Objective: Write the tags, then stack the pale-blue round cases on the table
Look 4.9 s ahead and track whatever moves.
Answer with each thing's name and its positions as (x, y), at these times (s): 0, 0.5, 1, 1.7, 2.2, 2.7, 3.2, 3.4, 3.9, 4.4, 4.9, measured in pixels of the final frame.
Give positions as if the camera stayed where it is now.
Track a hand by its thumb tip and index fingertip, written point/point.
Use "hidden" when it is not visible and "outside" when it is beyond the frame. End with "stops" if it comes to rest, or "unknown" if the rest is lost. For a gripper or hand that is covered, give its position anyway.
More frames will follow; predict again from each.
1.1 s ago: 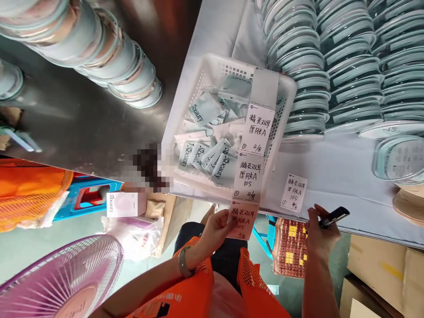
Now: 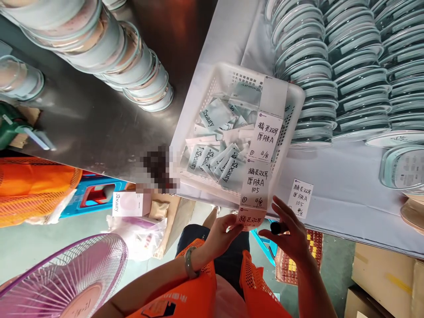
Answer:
black marker pen: (276, 228) (269, 229) (286, 272) (330, 236) (307, 201) (289, 155) (298, 222) (324, 216) (333, 228) (276, 234) (308, 174)
strip of white handwritten tags: (260, 163) (260, 167) (257, 171) (256, 199) (260, 199) (245, 184) (245, 196) (245, 198) (224, 216) (230, 229) (203, 237)
single white handwritten tag: (300, 199) (300, 199) (300, 199) (300, 199) (300, 199) (300, 199) (300, 199) (300, 199) (320, 224) hidden hidden
left hand: (246, 224)/(247, 225) (244, 229)/(243, 236) (244, 229)/(245, 220) (236, 181)/(250, 187) (258, 204)/(261, 195) (247, 225)/(248, 228) (246, 189)/(247, 169) (243, 192)/(241, 167) (227, 216)/(217, 178) (219, 236)/(226, 188) (186, 234)/(201, 207)
right hand: (262, 227)/(274, 204) (258, 229)/(263, 206) (273, 245)/(264, 243) (288, 226)/(289, 231) (283, 194)/(290, 187) (273, 161)/(280, 154) (285, 216)/(287, 213) (301, 209)/(314, 214) (311, 219)/(314, 226) (248, 245)/(256, 222) (299, 178)/(303, 178)

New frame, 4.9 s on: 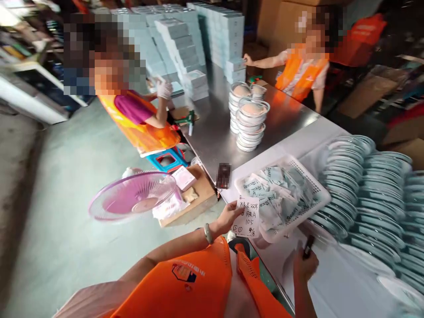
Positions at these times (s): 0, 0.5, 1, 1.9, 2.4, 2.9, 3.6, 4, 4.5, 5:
black marker pen: (308, 247) (235, 247) (140, 245) (31, 186) (97, 160) (78, 137) (61, 71) (59, 53) (93, 34) (111, 23)
strip of white handwritten tags: (246, 217) (206, 227) (111, 272) outside (27, 170) (62, 142) (47, 77) (42, 53) (81, 36) (93, 35)
single white handwritten tag: hidden hidden hidden hidden hidden hidden hidden (51, 55) (85, 32) (106, 21)
left hand: (249, 208)/(249, 208) (203, 219)/(205, 217) (90, 270)/(108, 261) outside unknown

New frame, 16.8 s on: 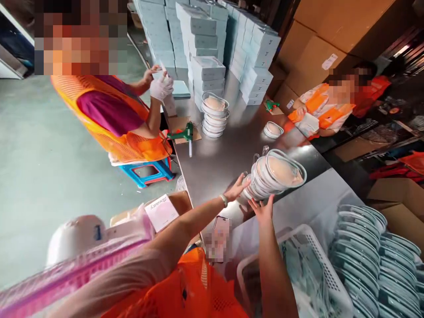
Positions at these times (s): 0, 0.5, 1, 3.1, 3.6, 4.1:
white plastic basket of sachets: (291, 278) hidden hidden (257, 221) (254, 214) (254, 214)
tall stack of pale-blue round cases: (272, 175) (271, 143) (257, 122) stops
smartphone: (219, 238) (219, 238) (221, 235) (183, 238) stops
left hand: (252, 179)/(243, 173) (241, 167)/(234, 163) (230, 243)/(216, 214) (227, 211)/(224, 208) (242, 247)/(241, 234) outside

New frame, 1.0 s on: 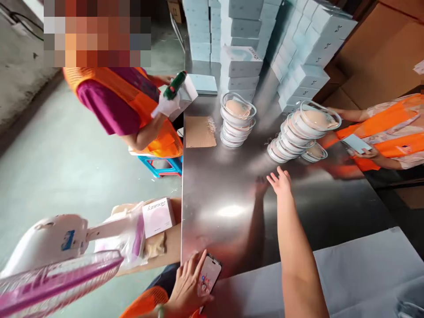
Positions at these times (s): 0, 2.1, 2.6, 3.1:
white plastic basket of sachets: hidden (257, 286) (255, 271) (255, 271)
smartphone: (208, 276) (170, 254) stops
left hand: (211, 303)/(207, 249) (217, 260)/(215, 252) outside/(224, 316) unknown
right hand: (280, 166)/(283, 166) outside outside unknown

